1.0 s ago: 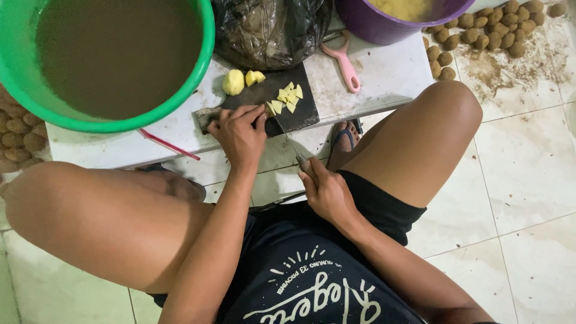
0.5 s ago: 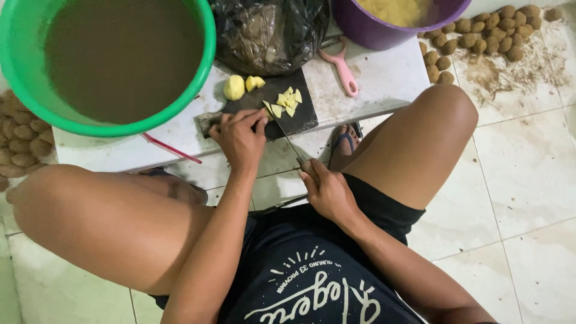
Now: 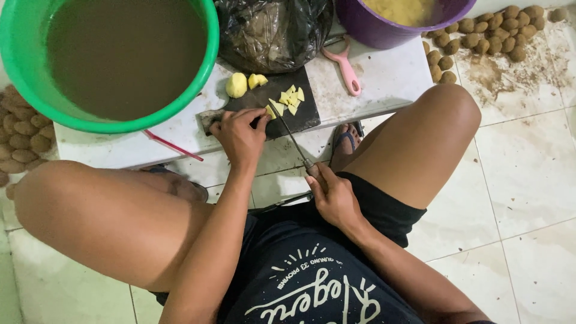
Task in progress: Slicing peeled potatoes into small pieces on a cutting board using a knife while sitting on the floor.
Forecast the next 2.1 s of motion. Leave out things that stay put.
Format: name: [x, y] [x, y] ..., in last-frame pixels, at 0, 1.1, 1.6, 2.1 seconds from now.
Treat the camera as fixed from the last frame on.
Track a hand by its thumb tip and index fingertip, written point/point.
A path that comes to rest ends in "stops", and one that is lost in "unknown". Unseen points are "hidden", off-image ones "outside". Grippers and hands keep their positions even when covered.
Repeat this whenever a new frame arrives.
kitchen knife: [296, 145] [287, 137] [299, 148] [314, 142]
left hand: [265, 114]/[266, 110] [264, 115]/[265, 110] [265, 115]/[266, 109] [274, 118]/[282, 105]
right hand: [308, 179]/[314, 167] [299, 167]/[304, 154] [314, 185]/[321, 172] [326, 178]/[336, 158]

